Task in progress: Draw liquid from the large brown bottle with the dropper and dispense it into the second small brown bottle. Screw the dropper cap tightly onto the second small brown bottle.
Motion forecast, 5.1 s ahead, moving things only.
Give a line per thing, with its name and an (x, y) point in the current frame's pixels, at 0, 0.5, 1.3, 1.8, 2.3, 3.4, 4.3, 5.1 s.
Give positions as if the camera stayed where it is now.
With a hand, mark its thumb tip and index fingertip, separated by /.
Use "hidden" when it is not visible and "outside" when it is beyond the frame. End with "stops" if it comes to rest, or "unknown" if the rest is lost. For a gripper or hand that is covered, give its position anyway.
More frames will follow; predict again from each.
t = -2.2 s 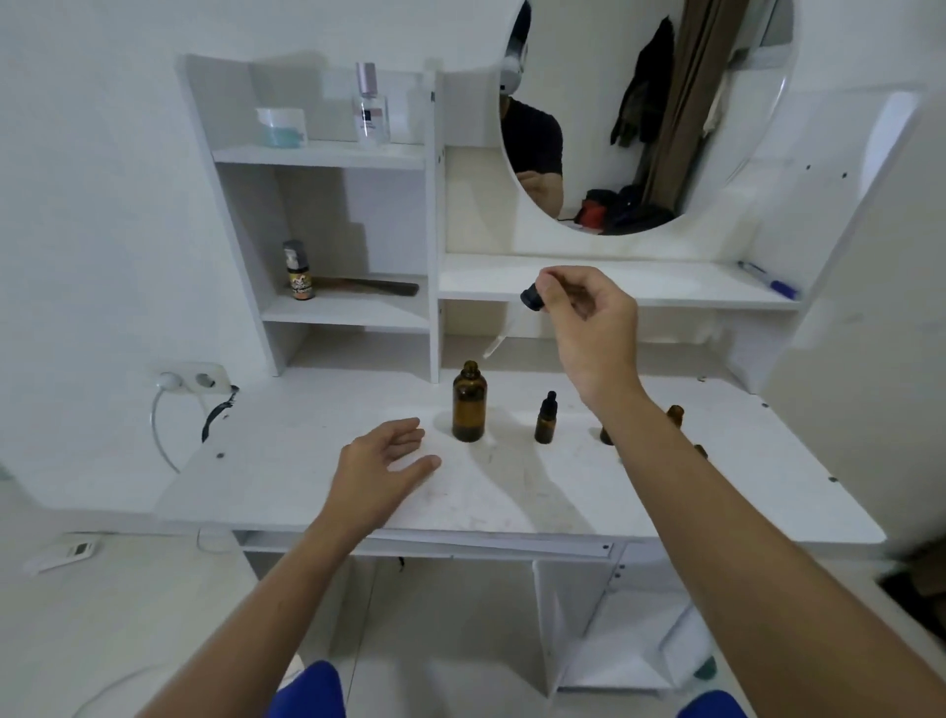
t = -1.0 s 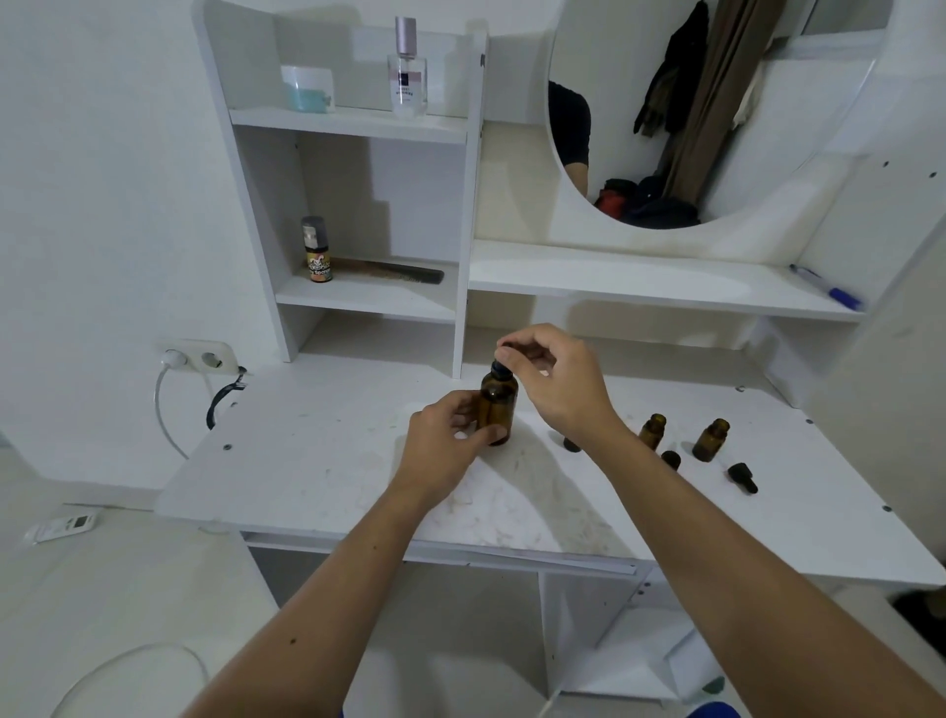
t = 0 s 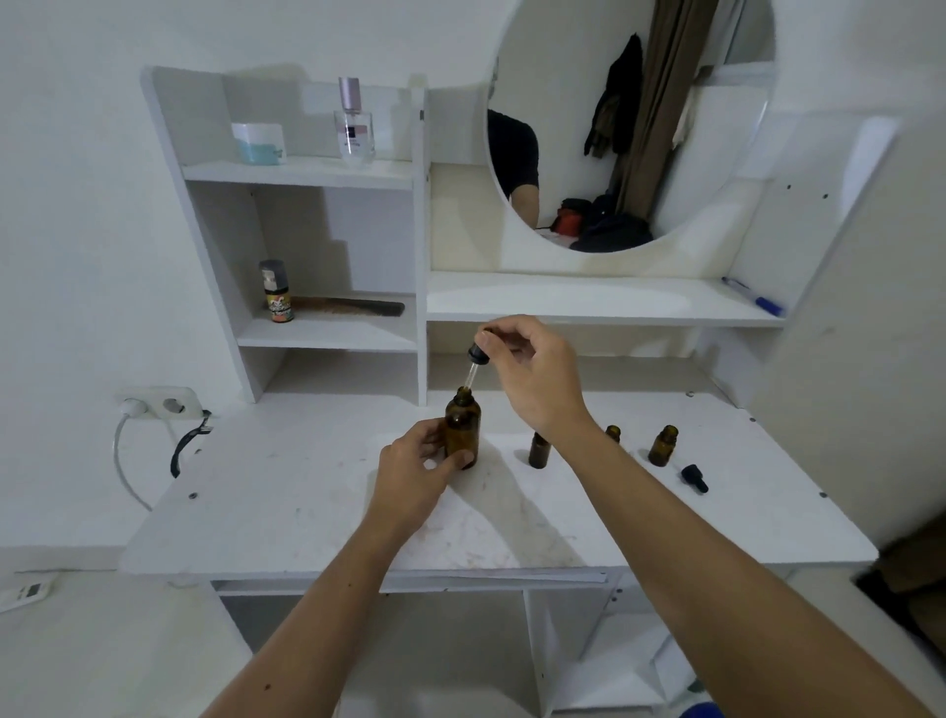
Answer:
large black-capped glass dropper: (477, 357) (577, 332) (659, 385) (635, 402) (634, 405) (516, 336) (464, 394) (464, 387)
left hand: (468, 456)/(448, 421) (472, 465)/(431, 439) (619, 458)/(600, 427) (606, 453)/(610, 438) (608, 453)/(609, 438) (464, 490)/(426, 445) (468, 454)/(449, 426) (521, 487)/(500, 464)
right hand: (485, 341)/(483, 335) (593, 313)/(589, 308) (675, 369)/(672, 364) (647, 389)/(646, 389) (647, 390)/(642, 395) (530, 320)/(527, 311) (468, 378)/(461, 368) (625, 443)/(629, 426)

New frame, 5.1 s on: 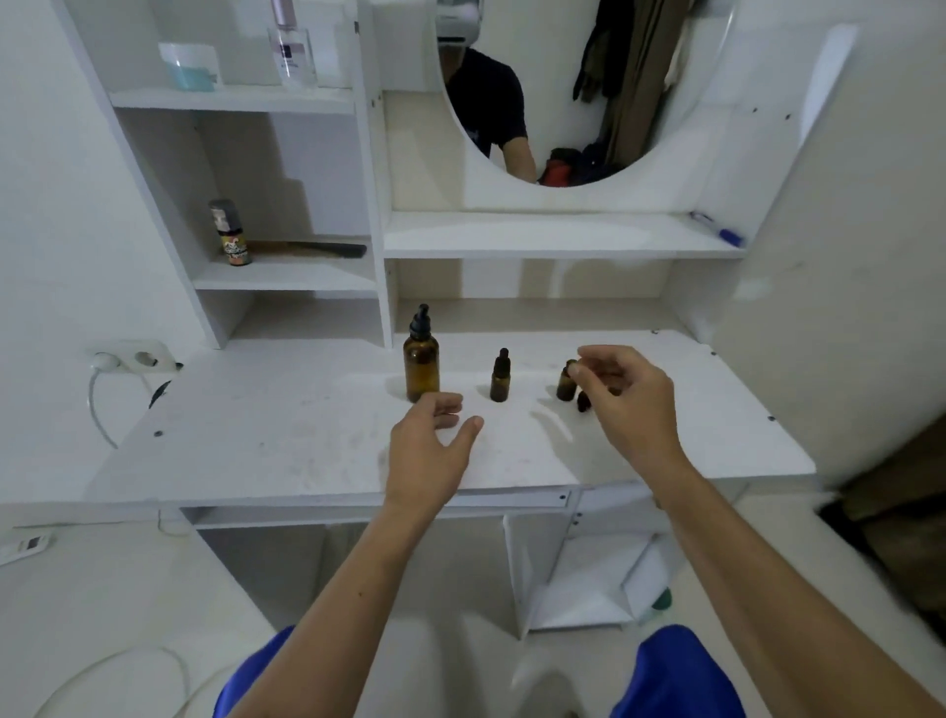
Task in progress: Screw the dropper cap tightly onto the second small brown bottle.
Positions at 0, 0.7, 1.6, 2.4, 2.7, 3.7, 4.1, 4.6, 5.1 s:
small black dropper cap: (584, 401) (588, 395) (603, 359) (574, 368) stops
left hand: (476, 415)/(457, 396) (568, 388)/(559, 362) (570, 391)/(567, 373) (564, 393)/(567, 374) (564, 394)/(568, 377) (558, 393)/(565, 378) (559, 390)/(564, 374) stops
right hand: (577, 371)/(582, 355) (583, 400)/(586, 394) (616, 354)/(605, 350) (578, 369)/(574, 361) (580, 370)/(574, 364) (569, 372)/(581, 364) (576, 372)/(576, 362) (578, 370)/(570, 354) (573, 370)/(574, 364)

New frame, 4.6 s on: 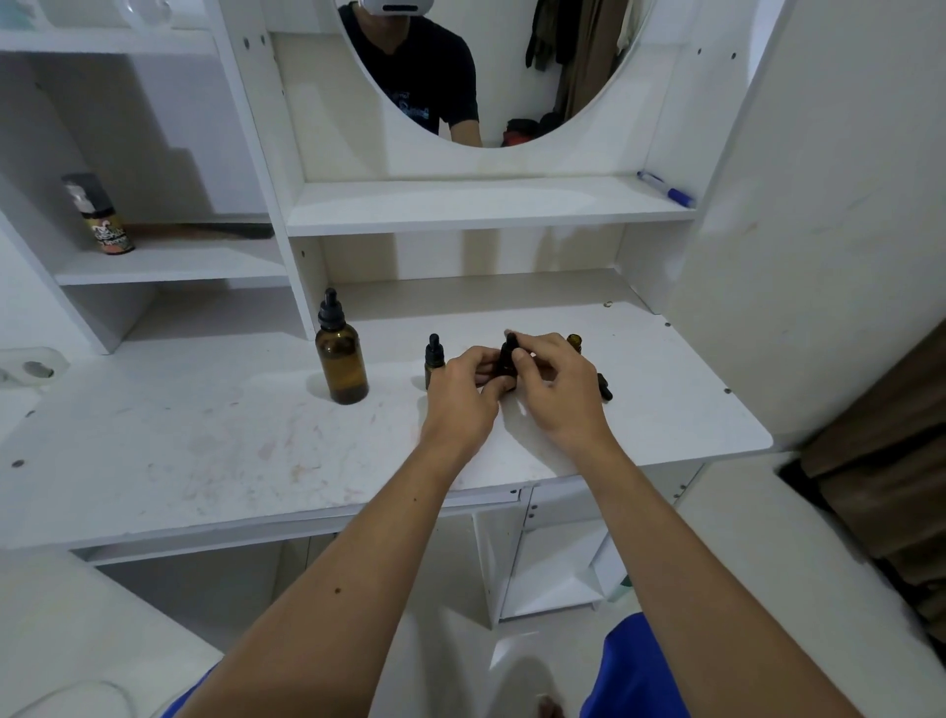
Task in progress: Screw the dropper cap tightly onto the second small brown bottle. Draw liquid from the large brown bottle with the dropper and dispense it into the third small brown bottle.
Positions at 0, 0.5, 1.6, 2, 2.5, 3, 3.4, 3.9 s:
large black-capped glass dropper: (331, 308) (331, 308) (331, 308) (329, 314) (333, 314) (326, 291) (383, 220) (623, 278)
left hand: (504, 377)/(505, 357) (500, 375)/(501, 357) (349, 432)/(324, 390) (357, 389)/(322, 352) (355, 383)/(331, 355) (352, 384)/(329, 353) (361, 393)/(300, 357) (571, 419)/(523, 371)
right hand: (519, 353)/(510, 336) (514, 353)/(516, 346) (402, 335)/(421, 297) (339, 298)/(336, 287) (335, 295)/(333, 298) (332, 274)/(325, 267) (400, 197)/(396, 190) (643, 257)/(640, 255)

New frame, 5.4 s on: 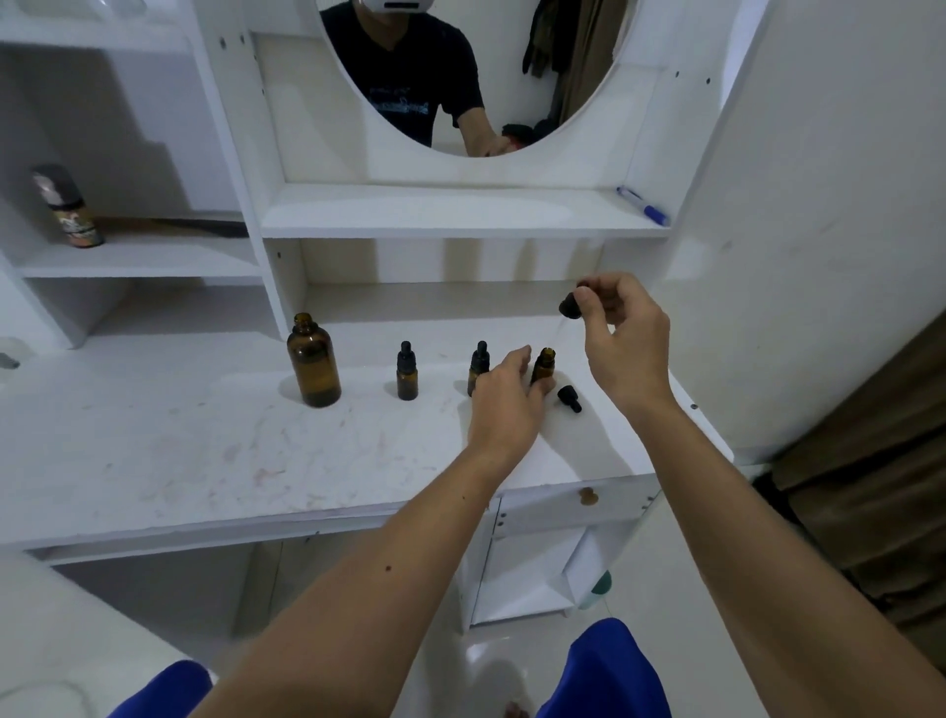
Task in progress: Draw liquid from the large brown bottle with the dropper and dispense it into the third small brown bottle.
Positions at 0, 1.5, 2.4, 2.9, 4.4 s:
large black-capped glass dropper: (571, 308) (283, 283) (277, 293) (346, 220) (568, 321)
left hand: (546, 375)/(529, 363) (321, 388)/(300, 356) (322, 383)/(299, 354) (330, 406)/(279, 373) (542, 375)/(543, 354)
right hand: (585, 291)/(580, 287) (293, 263)/(290, 260) (288, 272)/(287, 269) (362, 186)/(371, 189) (572, 304)/(573, 312)

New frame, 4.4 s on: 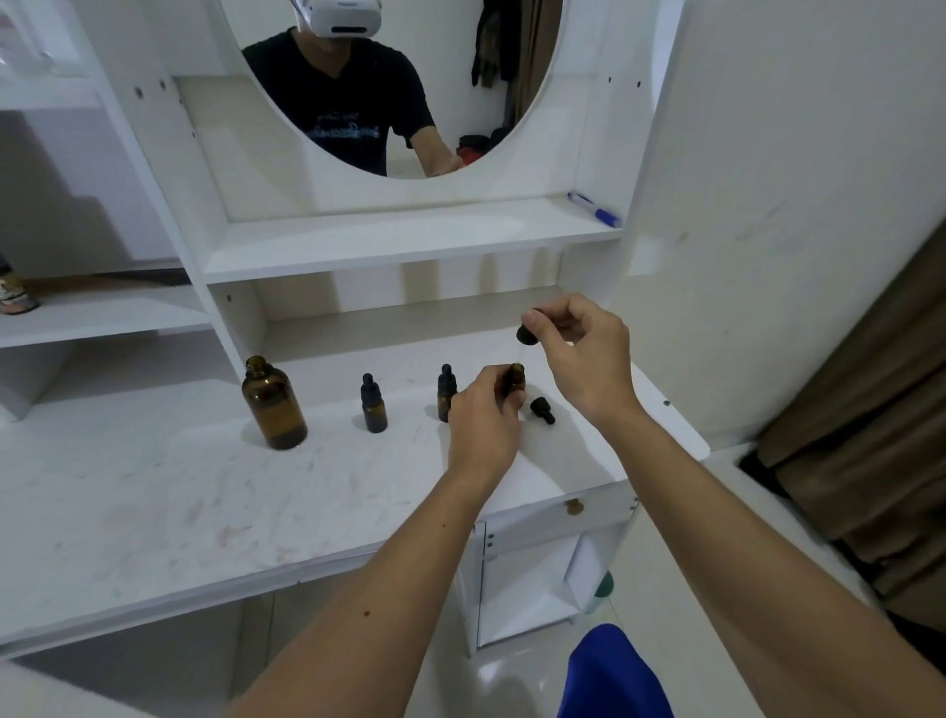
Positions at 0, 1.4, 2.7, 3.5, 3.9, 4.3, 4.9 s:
large black-capped glass dropper: (528, 336) (381, 287) (249, 366) (245, 340) (268, 274) (468, 305) (552, 317)
left hand: (512, 390)/(511, 369) (382, 475)/(366, 432) (284, 428)/(262, 398) (287, 429)/(263, 400) (288, 428)/(248, 397) (364, 454)/(320, 437) (534, 408)/(494, 364)
right hand: (531, 317)/(533, 325) (385, 266)/(392, 260) (243, 347)/(244, 351) (245, 324)/(239, 316) (275, 254)/(270, 241) (482, 283)/(481, 275) (563, 302)/(564, 297)

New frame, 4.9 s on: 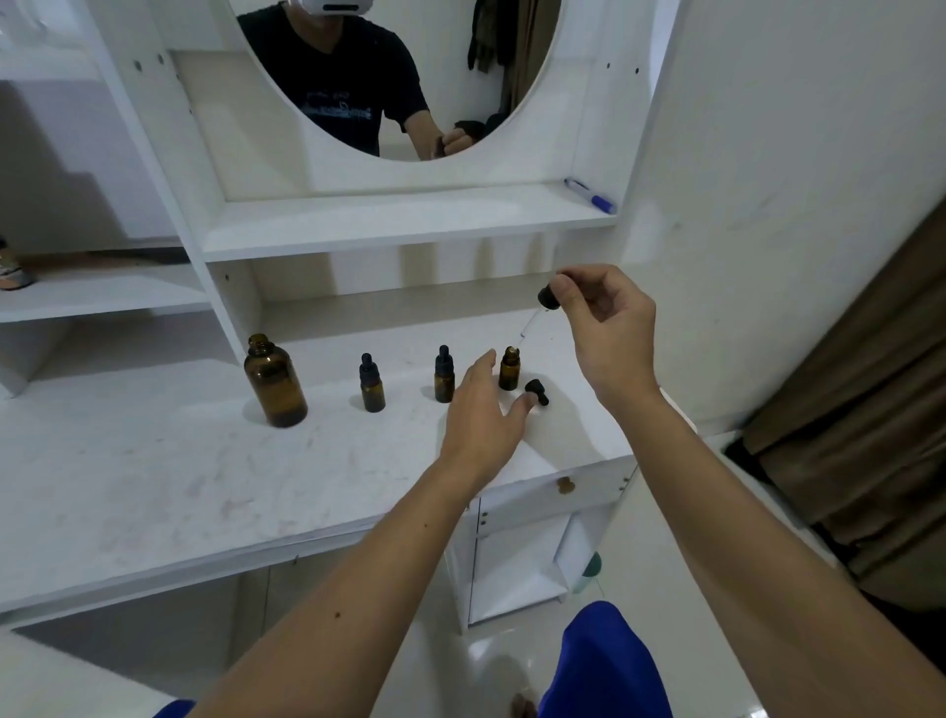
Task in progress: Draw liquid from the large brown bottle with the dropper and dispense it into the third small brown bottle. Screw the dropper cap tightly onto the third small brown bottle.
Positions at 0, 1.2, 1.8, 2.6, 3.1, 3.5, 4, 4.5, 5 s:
large black-capped glass dropper: (548, 299) (529, 313) (459, 277) (268, 266) (254, 335) stops
left hand: (529, 389)/(490, 347) (513, 372)/(507, 357) (455, 440)/(440, 404) (286, 410)/(254, 382) (280, 408)/(257, 380) (280, 408)/(255, 380) (272, 419)/(226, 403) (461, 437)/(438, 398) (515, 387)/(491, 351)
right hand: (560, 284)/(560, 280) (539, 297)/(533, 295) (476, 257)/(470, 249) (274, 245)/(270, 238) (250, 315)/(245, 305) (259, 330)/(256, 313) (358, 316)/(358, 295) (538, 384)/(550, 366) (541, 393)/(545, 384)

